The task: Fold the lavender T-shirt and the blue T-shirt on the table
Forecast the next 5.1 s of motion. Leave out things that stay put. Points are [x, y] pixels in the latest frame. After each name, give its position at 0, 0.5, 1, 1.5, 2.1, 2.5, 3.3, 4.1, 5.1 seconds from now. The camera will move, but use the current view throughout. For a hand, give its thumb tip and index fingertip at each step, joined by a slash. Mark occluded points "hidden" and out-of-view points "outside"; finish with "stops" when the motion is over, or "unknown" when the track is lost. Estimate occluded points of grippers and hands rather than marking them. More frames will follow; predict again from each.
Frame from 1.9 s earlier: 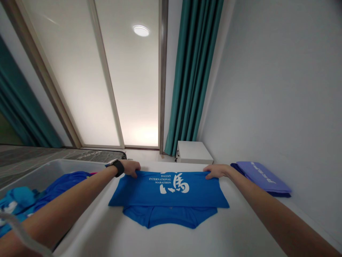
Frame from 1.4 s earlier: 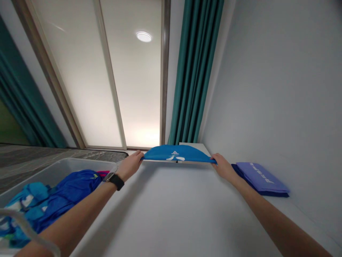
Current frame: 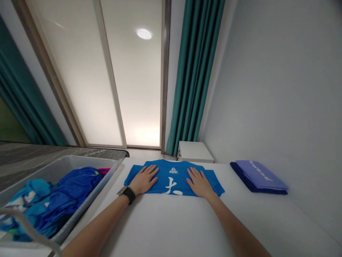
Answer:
blue T-shirt with white print: [173, 178] [173, 188] [173, 196] [173, 197] [173, 197] [173, 197] [174, 201] stops
left hand: [158, 178]/[160, 169] [156, 189]/[158, 177] [153, 195]/[155, 182] [137, 183]/[141, 176] [141, 183]/[145, 179] [142, 180]/[145, 177] [139, 179]/[137, 183] [144, 179]/[144, 181] [168, 181]/[163, 184]
right hand: [187, 179]/[188, 170] [189, 189]/[190, 177] [189, 196]/[190, 183] [206, 190]/[206, 179] [208, 185]/[202, 181] [207, 182]/[201, 179] [212, 188]/[213, 188] [205, 181]/[204, 184] [189, 180]/[192, 186]

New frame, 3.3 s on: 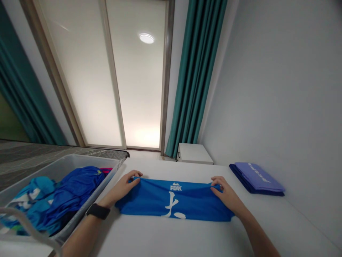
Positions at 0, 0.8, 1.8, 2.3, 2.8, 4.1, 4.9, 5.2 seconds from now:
left hand: [142, 178]/[139, 182] [146, 178]/[146, 180] [170, 180]/[164, 184] [150, 176]/[146, 181] [146, 175]/[144, 179] [151, 192]/[152, 179] [158, 193]/[161, 178] [172, 206]/[175, 189]
right hand: [212, 187]/[212, 188] [205, 181]/[204, 185] [189, 180]/[192, 186] [202, 182]/[199, 180] [203, 180]/[197, 175] [195, 191]/[195, 181] [192, 190]/[193, 179] [177, 199]/[177, 185]

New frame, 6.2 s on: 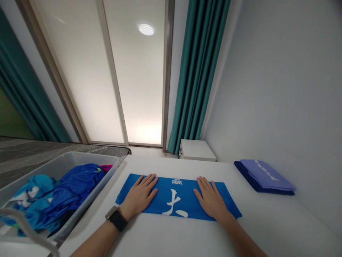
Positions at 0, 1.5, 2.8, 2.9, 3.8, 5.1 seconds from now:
blue T-shirt with white print: [177, 197] [177, 197] [177, 196] [177, 197] [179, 191] [180, 190]
left hand: [157, 189]/[159, 177] [152, 179]/[154, 173] [145, 203]/[151, 186] [145, 201]/[152, 185] [145, 184]/[147, 172] [170, 202]/[181, 188]
right hand: [194, 190]/[197, 179] [210, 181]/[208, 178] [198, 185]/[200, 175] [202, 186]/[204, 176] [210, 187]/[214, 177] [204, 183]/[210, 175]

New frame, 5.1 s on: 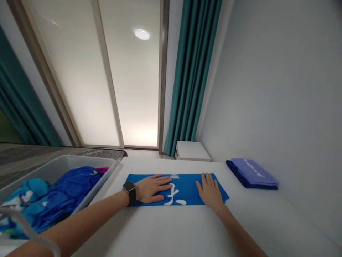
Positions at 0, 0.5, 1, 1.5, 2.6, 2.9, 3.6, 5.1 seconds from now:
left hand: [165, 200]/[175, 187] [165, 203]/[172, 190] [156, 213]/[167, 195] [167, 222]/[174, 201] [181, 222]/[183, 199] [165, 206]/[171, 196] [161, 200]/[166, 197] [160, 199]/[166, 195]
right hand: [197, 182]/[204, 174] [192, 174]/[194, 166] [189, 172]/[195, 167] [183, 168]/[186, 162] [172, 170]/[173, 163] [170, 177]/[173, 168] [165, 186]/[166, 175] [168, 238]/[167, 236]

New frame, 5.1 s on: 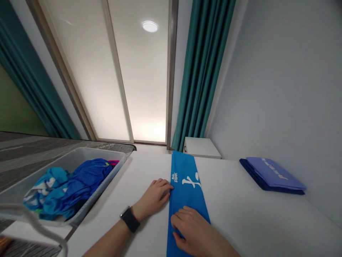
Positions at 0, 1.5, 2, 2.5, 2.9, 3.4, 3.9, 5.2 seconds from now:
left hand: [169, 194]/[175, 191] [176, 192]/[180, 180] [177, 161]/[177, 156] [176, 161]/[176, 155] [176, 182]/[176, 170] [170, 202]/[177, 189] [164, 220]/[177, 212] outside/[180, 232]
right hand: [177, 233]/[175, 231] [171, 237]/[170, 225] [169, 244]/[169, 226] [171, 234]/[169, 226] [174, 229]/[171, 226] [173, 230]/[171, 228] [179, 214]/[177, 216] [192, 239]/[188, 239]

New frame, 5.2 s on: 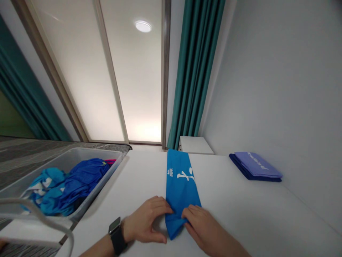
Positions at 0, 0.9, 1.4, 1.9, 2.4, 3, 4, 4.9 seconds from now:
left hand: [170, 245]/[175, 217] [174, 210]/[172, 217] [172, 209]/[164, 220] [169, 205]/[161, 219] [170, 184]/[168, 181] [168, 186]/[169, 181] [168, 191]/[171, 182] [176, 200]/[178, 185]
right hand: [186, 224]/[182, 224] [195, 245]/[186, 214] [202, 231]/[190, 222] [193, 211]/[189, 212] [185, 183]/[183, 182] [184, 182]/[184, 185] [183, 175]/[181, 177] [193, 193]/[191, 187]

